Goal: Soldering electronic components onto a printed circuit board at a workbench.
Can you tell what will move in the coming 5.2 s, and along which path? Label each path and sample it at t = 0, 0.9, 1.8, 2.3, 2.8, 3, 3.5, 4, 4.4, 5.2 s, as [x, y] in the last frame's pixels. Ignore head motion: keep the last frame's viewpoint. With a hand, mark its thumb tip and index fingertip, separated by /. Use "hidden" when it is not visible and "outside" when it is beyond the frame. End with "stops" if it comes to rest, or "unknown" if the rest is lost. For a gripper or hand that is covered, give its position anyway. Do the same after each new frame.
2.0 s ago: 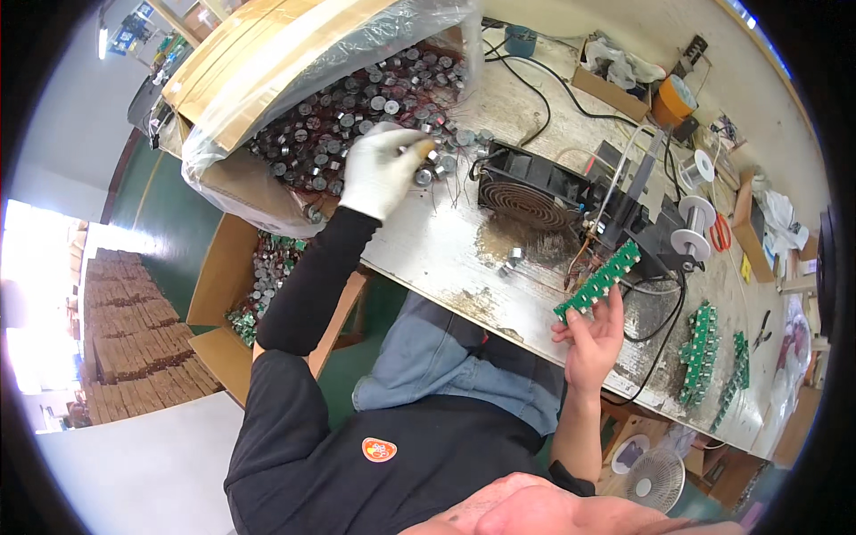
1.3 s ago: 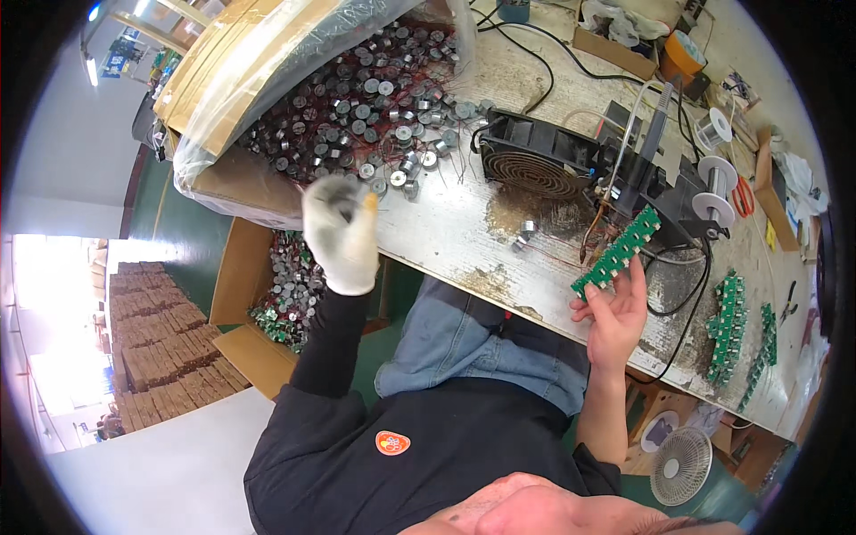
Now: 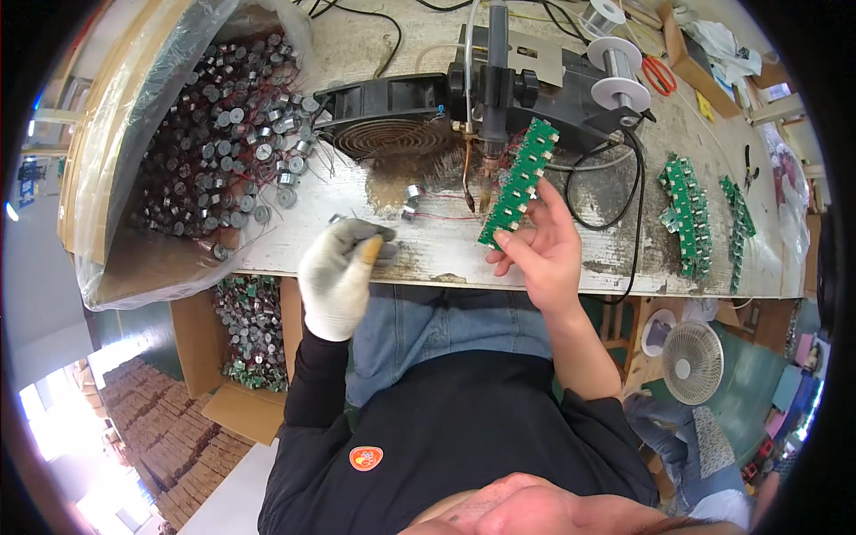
green circuit board strip: [520, 183] [517, 180] [519, 179] [528, 175] [528, 177] [528, 177] [527, 178] [528, 177] [522, 181] [596, 262]
small round metal component with wires: [337, 222] [370, 225] [408, 209] [413, 204] [409, 207] [409, 208] [409, 207] [410, 205] [409, 207] hidden
left hand: [378, 239]/[374, 232] [427, 248]/[418, 222] [457, 242]/[460, 246] [464, 234]/[465, 236] [463, 235]/[464, 237] [464, 232]/[467, 239] [464, 227]/[471, 235] [459, 224]/[466, 229] [456, 227]/[460, 230] [544, 293]/[557, 243]
right hand: [505, 237]/[531, 176] [503, 236]/[530, 174] [504, 234]/[533, 169] [507, 229]/[545, 165] [508, 232]/[544, 166] unknown

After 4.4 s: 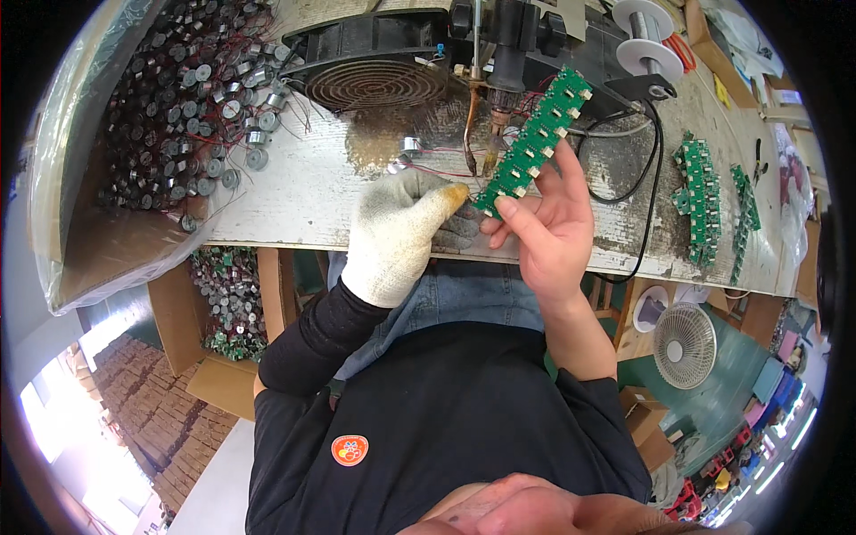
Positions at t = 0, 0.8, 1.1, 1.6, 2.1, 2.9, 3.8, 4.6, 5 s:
green circuit board strip: [534, 142] [611, 242] [620, 234] [638, 224] [608, 168] [603, 151] [627, 176] [636, 175] [658, 201]
left hand: [454, 189]/[458, 193] [550, 269]/[573, 217] [623, 255]/[628, 237] [669, 255]/[662, 198] [638, 193]/[642, 182] [626, 178]/[629, 160] [630, 202]/[632, 171] [640, 209]/[638, 168] [630, 199]/[644, 183]
right hand: [507, 204]/[548, 131] [575, 308]/[627, 226] [692, 291]/[711, 272] [695, 230]/[693, 230] [675, 175]/[659, 167] [641, 151]/[630, 144] [644, 170]/[635, 163] [659, 180]/[647, 158] [643, 268]/[704, 214]

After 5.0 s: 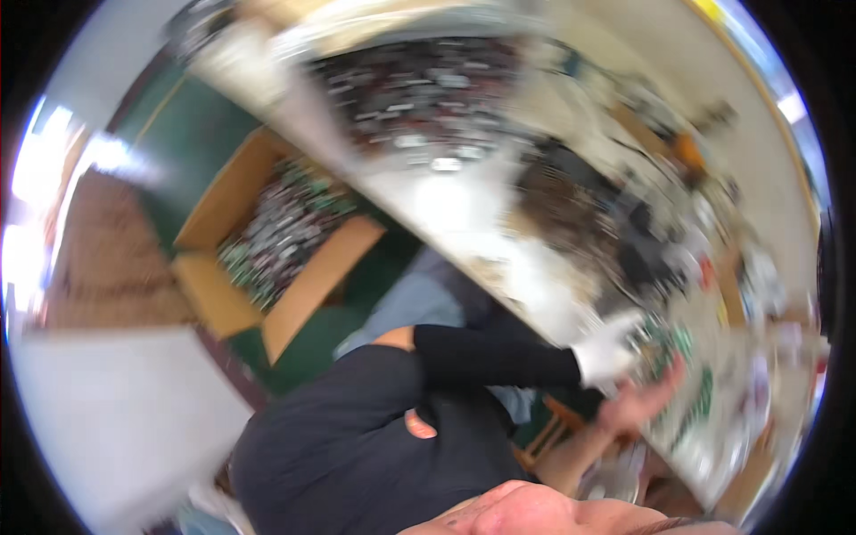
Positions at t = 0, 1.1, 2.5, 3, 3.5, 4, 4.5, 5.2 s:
green circuit board strip: hidden hidden [675, 362] [630, 382] [627, 347] [544, 323] stops
left hand: [634, 336]/[646, 329] [293, 190]/[269, 173] [484, 239]/[485, 231] [490, 240]/[489, 235] [536, 271]/[531, 272] [551, 283]/[546, 289] stops
right hand: [629, 375]/[676, 359] [622, 368]/[625, 363] [664, 375]/[679, 379] [623, 393]/[647, 387] [633, 350]/[645, 342] [556, 316]/[559, 308] stops

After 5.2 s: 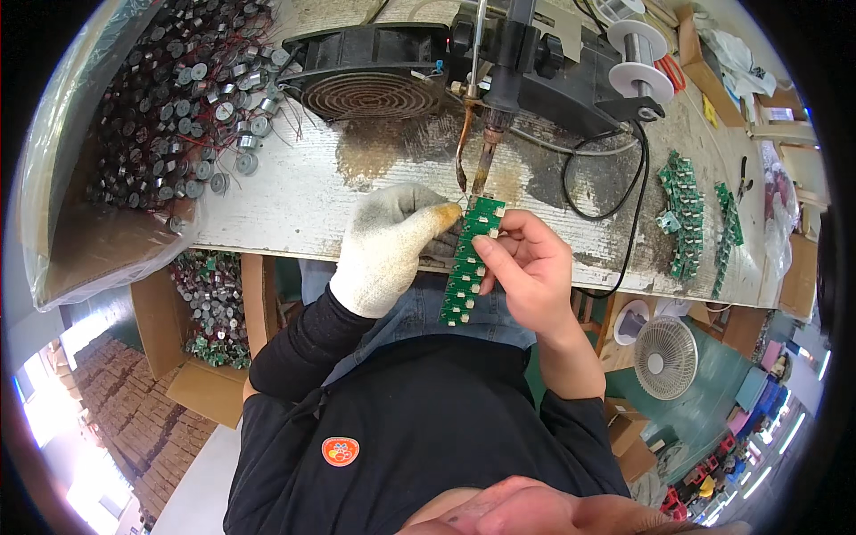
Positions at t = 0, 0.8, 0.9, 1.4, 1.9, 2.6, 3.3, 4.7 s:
green circuit board strip: [471, 261] [472, 262] [471, 262] [469, 264] [470, 264] [472, 267] [500, 246] hidden
left hand: [447, 206]/[451, 215] [454, 215]/[453, 223] [455, 216]/[454, 223] [450, 217]/[449, 226] [453, 215]/[452, 226] [454, 217]/[455, 225] [409, 205]/[406, 179] [424, 229]/[423, 221]
right hand: [480, 245]/[481, 231] [481, 246]/[483, 233] [481, 246]/[483, 231] [478, 248]/[480, 235] [479, 247]/[481, 233] [483, 247]/[484, 235] [517, 213]/[516, 208] unknown

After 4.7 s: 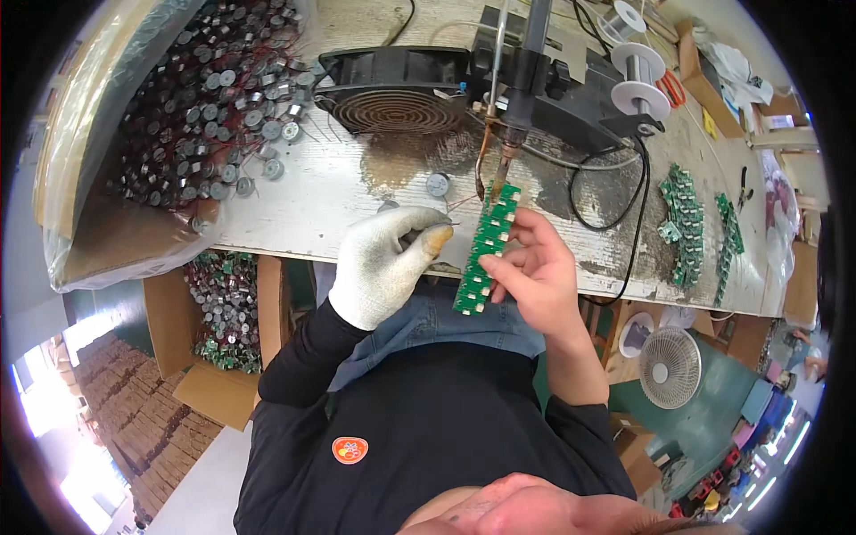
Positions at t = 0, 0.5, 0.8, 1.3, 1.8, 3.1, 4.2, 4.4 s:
green circuit board strip: hidden [486, 248] [489, 250] [493, 248] [489, 252] [490, 248] [486, 216] [491, 215]
left hand: [443, 236]/[442, 228] [462, 231]/[460, 228] [466, 227]/[462, 224] [467, 223]/[461, 222] [466, 226]/[462, 228] [450, 235]/[439, 207] [237, 143]/[233, 146] [246, 154]/[244, 150]

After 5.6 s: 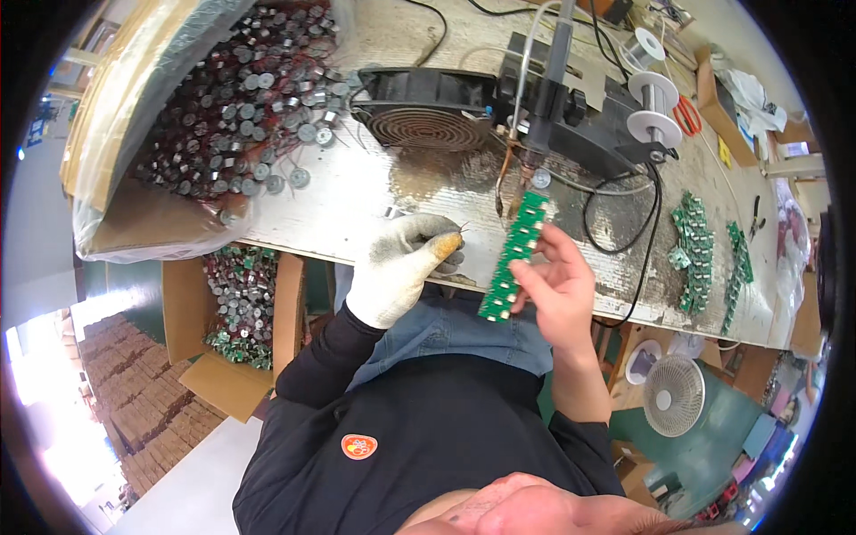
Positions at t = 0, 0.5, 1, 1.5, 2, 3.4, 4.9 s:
green circuit board strip: [515, 257] [507, 260] [511, 258] [513, 248] [510, 251] [514, 248] [530, 232]
small round metal component with wires: [395, 214] [408, 217] [422, 220] hidden hidden hidden [440, 187]
left hand: [450, 236]/[455, 232] [485, 250]/[478, 246] [486, 254]/[475, 249] [487, 248]/[477, 243] [484, 250]/[474, 248] [478, 250]/[469, 218] [332, 198]/[316, 195]
right hand: [518, 267]/[532, 224] [507, 274]/[522, 226] [510, 273]/[528, 224] [513, 264]/[531, 215] [509, 267]/[528, 218] [515, 262]/[532, 217] [523, 255]/[549, 202]

